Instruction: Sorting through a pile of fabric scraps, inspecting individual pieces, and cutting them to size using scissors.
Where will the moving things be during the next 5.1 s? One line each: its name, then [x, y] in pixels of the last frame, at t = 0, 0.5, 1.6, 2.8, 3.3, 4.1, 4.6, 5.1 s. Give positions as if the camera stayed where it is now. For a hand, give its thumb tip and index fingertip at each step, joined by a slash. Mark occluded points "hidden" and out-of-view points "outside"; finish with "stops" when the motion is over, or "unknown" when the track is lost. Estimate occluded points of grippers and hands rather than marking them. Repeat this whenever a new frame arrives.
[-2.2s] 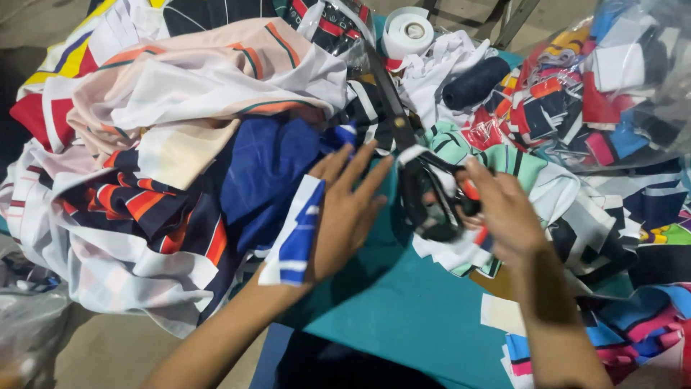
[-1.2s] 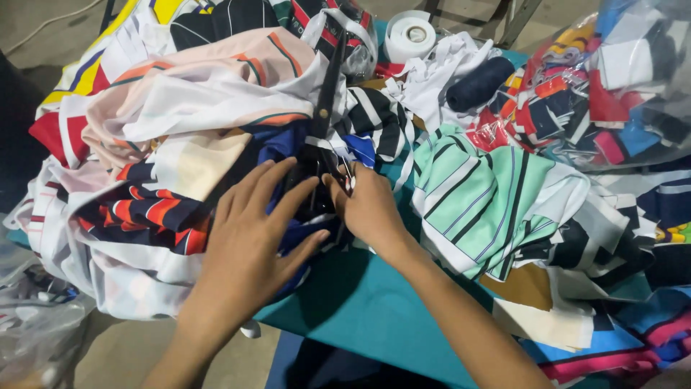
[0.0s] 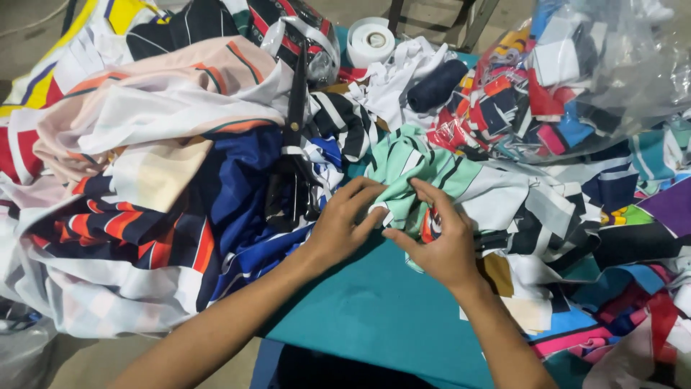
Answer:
mint green striped fabric: [421, 182] [427, 194] [433, 202] [397, 256] [396, 240] [397, 206] [395, 211] [416, 212]
thread snips wrapped in navy and orange cloth: [430, 225] hidden [563, 237] hidden [513, 200] [498, 197] [490, 196] hidden
left hand: [387, 211]/[394, 191] [390, 239]/[393, 206] [263, 164]/[279, 155] [381, 221]/[373, 201] [346, 177]/[365, 133] [359, 180]/[329, 113] [348, 191]/[353, 171] [367, 212]/[365, 161]
right hand: [389, 225]/[415, 185] [432, 204]/[418, 208] [607, 175]/[580, 151] [422, 208]/[438, 188] [474, 198]/[479, 166] [460, 183]/[496, 155] [472, 190]/[483, 183] [473, 207]/[516, 183]

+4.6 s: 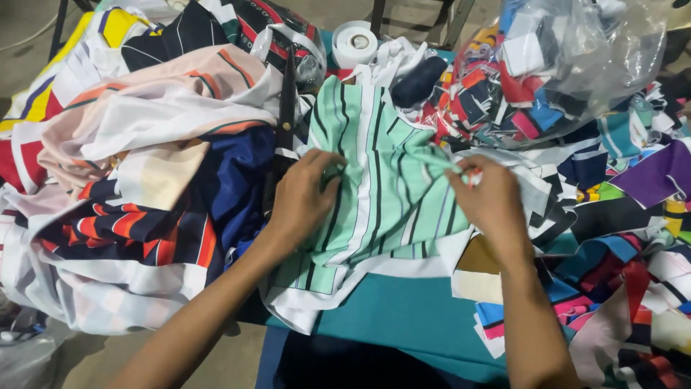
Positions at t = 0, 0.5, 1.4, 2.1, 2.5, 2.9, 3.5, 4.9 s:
mint green striped fabric: [383, 194] [403, 195] [450, 189] [446, 173] [448, 174] [450, 172] [452, 177] [445, 171]
thread snips wrapped in navy and orange cloth: [472, 177] hidden hidden [422, 239] [487, 253] [420, 239] [429, 256] [424, 249]
left hand: [339, 178]/[343, 159] [359, 200]/[354, 151] [373, 163]/[379, 161] [353, 181]/[352, 175] [323, 170]/[331, 141] [329, 160]/[336, 141] [373, 219]/[374, 240] [336, 206]/[347, 174]
right hand: [455, 173]/[464, 167] [456, 188]/[494, 164] [395, 228]/[399, 212] [411, 244]/[408, 229] [450, 256]/[447, 241] [402, 232]/[405, 227] [404, 225]/[396, 239] [421, 253]/[419, 245]

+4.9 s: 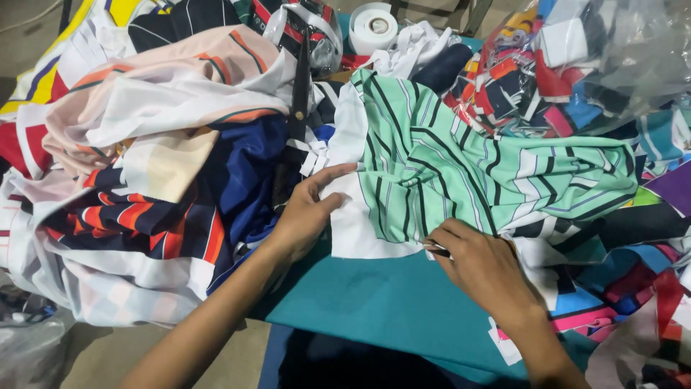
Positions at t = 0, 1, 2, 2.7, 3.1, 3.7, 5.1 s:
mint green striped fabric: [464, 168] [462, 164] [467, 161] [460, 159] [455, 158] [464, 151] [477, 153]
thread snips wrapped in navy and orange cloth: [438, 249] hidden [451, 232] [442, 228] [463, 222] [472, 212] [470, 200]
left hand: [347, 201]/[359, 168] [405, 159]/[391, 114] [398, 190]/[401, 161] [383, 179]/[389, 158] [385, 198]/[391, 180] [386, 203]/[396, 183] [397, 209]/[410, 173]
right hand: [435, 252]/[433, 244] [402, 233]/[408, 201] [431, 236]/[434, 214] [417, 211]/[415, 210] [436, 211]/[433, 195] [467, 185]/[460, 169] [467, 181]/[451, 183]

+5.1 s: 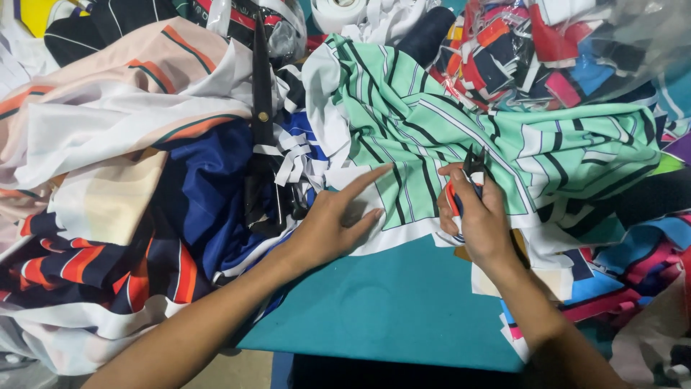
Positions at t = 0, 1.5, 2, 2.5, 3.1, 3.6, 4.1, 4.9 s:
thread snips wrapped in navy and orange cloth: [462, 192] [404, 267] stops
left hand: [380, 214]/[390, 172] [386, 225]/[386, 163] [392, 224]/[384, 161] [391, 217]/[384, 170] [388, 216]/[383, 171] [385, 212]/[377, 161] stops
right hand: [457, 171]/[439, 174] [408, 233]/[394, 284] [413, 229]/[402, 282] [413, 231]/[399, 281] [412, 230]/[398, 280] [405, 235]/[393, 269] stops

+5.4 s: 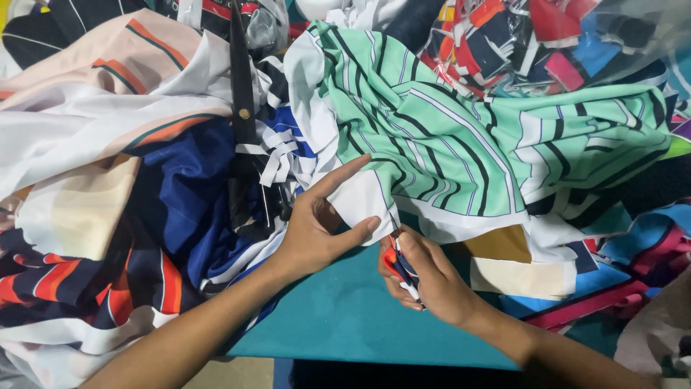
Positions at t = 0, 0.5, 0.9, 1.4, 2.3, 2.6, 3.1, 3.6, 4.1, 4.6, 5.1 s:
thread snips wrapped in navy and orange cloth: [402, 265] [402, 264] [403, 264] [403, 265] [404, 263] [404, 263] [404, 261] [394, 265] [397, 262] [427, 278] [417, 250]
left hand: [377, 218]/[368, 158] [378, 222]/[368, 159] [378, 220]/[367, 158] [374, 216]/[363, 154] [381, 226]/[364, 153] [381, 222]/[366, 153] [382, 223]/[385, 200] [377, 221]/[380, 189] [378, 220]/[379, 183] [357, 202]/[358, 179] [361, 210]/[375, 179]
right hand: [397, 235]/[389, 274] [397, 235]/[390, 274] [400, 236]/[387, 274] [403, 236]/[389, 272] [402, 234]/[390, 275] [405, 234]/[387, 264] [405, 232]/[394, 280] [396, 253]/[373, 251] [399, 249]/[379, 255] [413, 269]/[416, 283] [419, 248]/[411, 232]

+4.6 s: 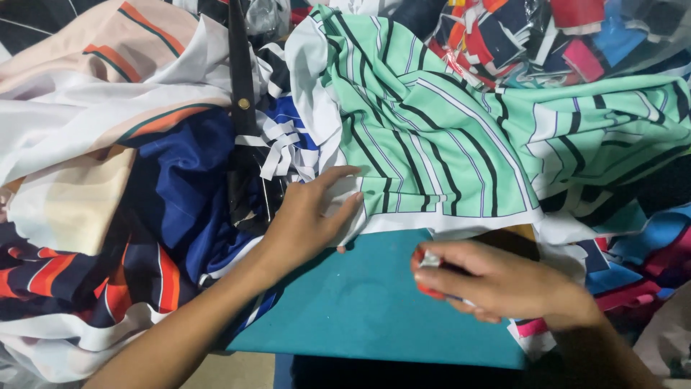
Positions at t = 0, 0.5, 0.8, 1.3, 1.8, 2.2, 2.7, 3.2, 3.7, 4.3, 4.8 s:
mint green striped fabric: [475, 128] [475, 126] [475, 126] [473, 124] [470, 123] [456, 120] stops
thread snips wrapped in navy and orange cloth: [432, 276] [421, 246] [464, 245] [457, 207] [442, 217] [434, 233] [469, 196] [450, 201] [437, 198] [428, 204] [427, 206]
left hand: [360, 196]/[362, 172] [364, 205]/[379, 172] [377, 244]/[373, 154] [402, 244]/[414, 169] [395, 263]/[421, 171] [390, 254]/[401, 154] [388, 252]/[398, 153] [390, 260]/[413, 180] [391, 264]/[416, 181] [391, 264]/[419, 185] [387, 235]/[368, 213]
right hand: [417, 266]/[420, 280] [423, 244]/[415, 227] [450, 229]/[453, 234] [426, 190]/[437, 195] [438, 224]/[437, 220] [421, 240]/[409, 199] [449, 206]/[464, 188] [431, 206]/[438, 195] [407, 202]/[407, 209] [399, 209]/[402, 207] [397, 210]/[402, 210]

